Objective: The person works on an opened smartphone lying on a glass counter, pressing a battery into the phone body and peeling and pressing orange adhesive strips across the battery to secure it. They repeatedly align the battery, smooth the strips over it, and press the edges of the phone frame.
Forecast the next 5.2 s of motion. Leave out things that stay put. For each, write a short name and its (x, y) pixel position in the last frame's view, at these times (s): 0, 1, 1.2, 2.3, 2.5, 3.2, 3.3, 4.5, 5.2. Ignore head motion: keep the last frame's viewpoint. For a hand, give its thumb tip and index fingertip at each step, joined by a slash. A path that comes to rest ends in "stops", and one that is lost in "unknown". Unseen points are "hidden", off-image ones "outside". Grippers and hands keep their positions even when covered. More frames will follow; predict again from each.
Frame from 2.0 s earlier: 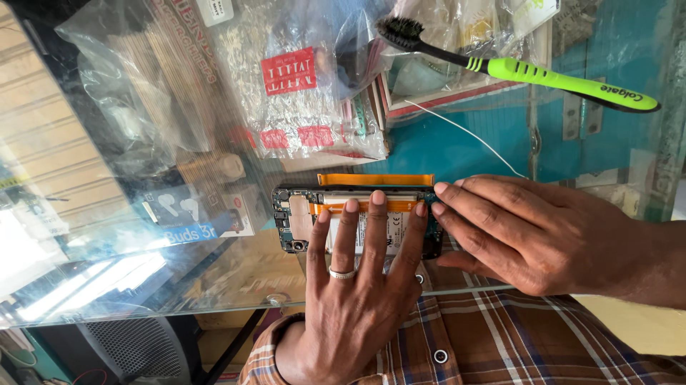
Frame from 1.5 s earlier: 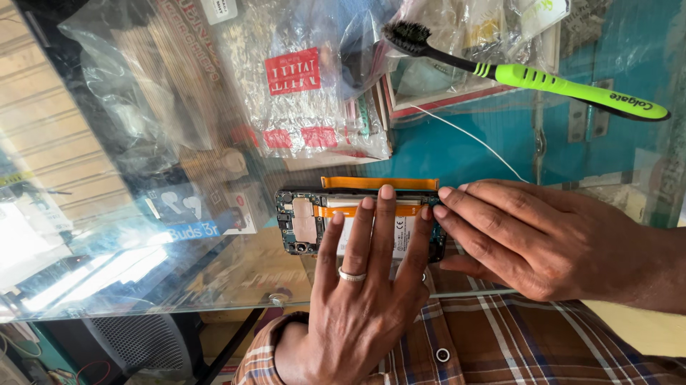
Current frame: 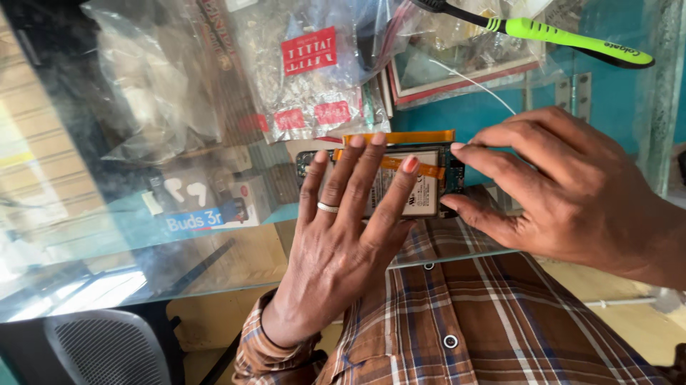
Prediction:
wide orange flex strip: (392, 164) (389, 178) (390, 188) (409, 164) (406, 168) (400, 168) (400, 169) (400, 179) (415, 189)
left hand: (401, 228)/(403, 158) (361, 215)/(331, 176) (349, 200)/(339, 195) (361, 234)/(312, 168) stops
right hand: (457, 200)/(467, 152) (381, 191)/(373, 165) (380, 215)/(368, 186) (424, 190)/(381, 165) (417, 191)/(373, 169) (395, 192)/(357, 170) (390, 192)/(359, 169) (401, 197)/(362, 174) (408, 210)/(370, 189)

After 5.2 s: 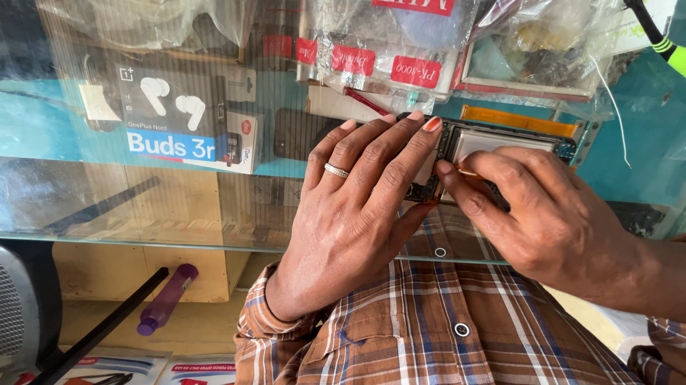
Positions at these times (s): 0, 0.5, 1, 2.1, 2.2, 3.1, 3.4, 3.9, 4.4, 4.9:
wide orange flex strip: (498, 180) (515, 189) (515, 175) (513, 185) (512, 182) (499, 181) (501, 191) (503, 209) (478, 202) (521, 161)
left hand: (428, 208)/(430, 121) (429, 203)/(430, 121) (430, 206)/(431, 121) (427, 203)/(429, 125) (429, 202)/(432, 123) (471, 191)/(460, 161) (443, 192)/(436, 185) (446, 220)/(434, 194) (414, 209)/(405, 189) (444, 185)/(445, 140)
right hand: (473, 199)/(447, 167) (471, 195)/(458, 168) (472, 190)/(455, 166) (470, 193)/(456, 170) (468, 194)/(458, 173) (498, 185)/(473, 163) (495, 199)/(487, 184) (490, 226)/(547, 176) (494, 241)/(560, 207) (521, 193)/(514, 169)

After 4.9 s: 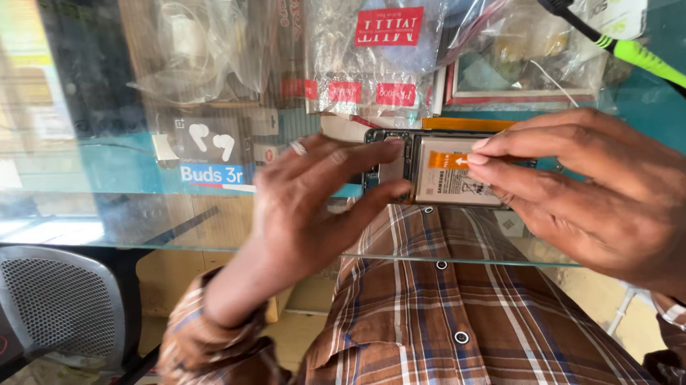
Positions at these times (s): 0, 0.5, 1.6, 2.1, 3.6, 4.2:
opened smartphone with battery: (450, 168) (450, 168) (447, 174) (446, 176) (431, 168) (427, 166)
wide orange flex strip: (482, 161) (458, 190) (456, 202) (456, 198) (411, 155) (416, 152)
left hand: (401, 187)/(388, 147) (378, 186)/(381, 148) (403, 239)/(393, 168) (406, 245)/(392, 164) (455, 212)/(471, 150) (461, 208)/(474, 147)
right hand: (492, 193)/(471, 169) (460, 206)/(443, 173) (463, 218)/(439, 183) (464, 211)/(441, 176) (481, 215)/(497, 144) (481, 212)/(503, 144)

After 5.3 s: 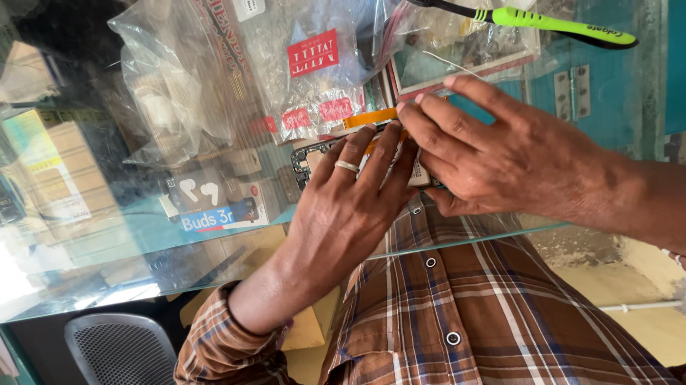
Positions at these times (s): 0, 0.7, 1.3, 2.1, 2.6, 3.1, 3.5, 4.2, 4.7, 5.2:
opened smartphone with battery: (371, 164) (373, 157) (349, 161) (335, 170) (335, 170) (345, 162) (352, 161) stops
wide orange flex strip: (377, 144) (363, 140) stops
narrow orange flex strip: (384, 114) (366, 78) (297, 60) (314, 115) (313, 128) (362, 167) (358, 168) (353, 171) (350, 169) (359, 167)
left hand: (412, 188)/(407, 136) (338, 89)/(340, 73) (258, 71)/(253, 64) (305, 114)/(276, 63) (298, 130)/(267, 70) (325, 225)/(288, 186) (326, 218)/(298, 178) (316, 223)/(305, 176) (321, 217)/(298, 175) (329, 215)/(281, 171)
right hand: (428, 191)/(444, 122) (450, 159)/(474, 105) (422, 195)/(405, 107) (351, 131)/(326, 110) (355, 142)/(329, 126) (382, 188)/(345, 174) (378, 188)/(341, 173) (381, 190)/(339, 174) (371, 184)/(338, 170) (379, 186)/(341, 171)

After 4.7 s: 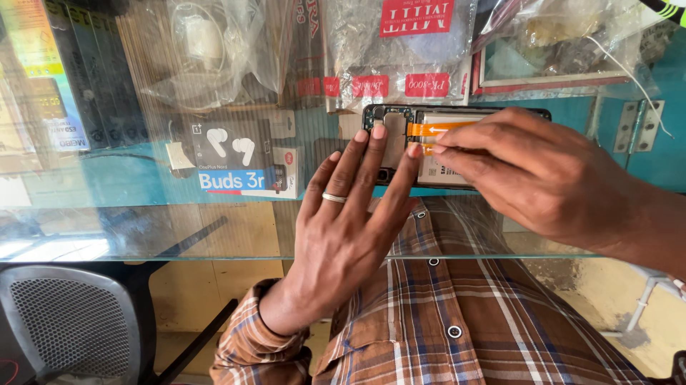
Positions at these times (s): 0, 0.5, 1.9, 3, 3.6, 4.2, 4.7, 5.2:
opened smartphone with battery: (457, 147) (463, 145) (450, 144) (410, 158) (411, 160) (436, 154) (442, 152) (433, 151)
narrow orange flex strip: (466, 150) (468, 150) (465, 150) (440, 155) (439, 157) (455, 151) (460, 147) (454, 148)
left hand: (403, 199)/(401, 145) (412, 199)/(390, 136) (386, 203)/(392, 149) (470, 241)/(456, 176) (471, 241)/(457, 176) (404, 217)/(376, 160) (368, 198)/(383, 148) (368, 197)/(375, 160)
right hand: (471, 173)/(444, 149) (478, 176)/(447, 151) (490, 176)/(462, 147) (491, 211)/(492, 163) (492, 202)/(487, 173) (494, 194)/(514, 147) (496, 190)/(514, 144) (485, 206)/(516, 157)

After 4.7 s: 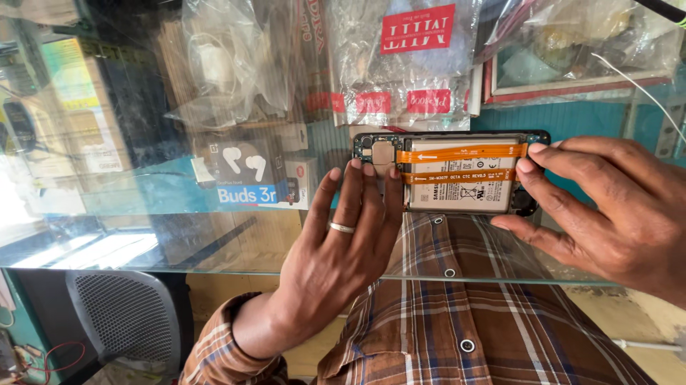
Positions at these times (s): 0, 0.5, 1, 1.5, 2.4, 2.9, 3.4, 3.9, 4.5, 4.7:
opened smartphone with battery: (450, 173) (439, 172) (433, 169) (437, 168) (464, 166) (470, 172) (473, 172) (468, 173) (472, 163) (472, 162)
left hand: (373, 219)/(386, 171) (373, 218)/(379, 182) (374, 212)/(375, 158) (379, 216)/(354, 163) (371, 210)/(368, 173) (373, 216)/(373, 179) (385, 228)/(396, 191) (396, 227)/(389, 210) (367, 220)/(371, 180) (375, 218)/(368, 173)
right hand: (513, 210)/(531, 163) (499, 229)/(534, 178) (501, 223)/(549, 136) (526, 301)/(539, 229) (453, 242)/(427, 225) (442, 224)/(433, 200) (448, 223)/(436, 198) (446, 217)/(438, 185) (441, 213)/(427, 181) (446, 211)/(422, 184)

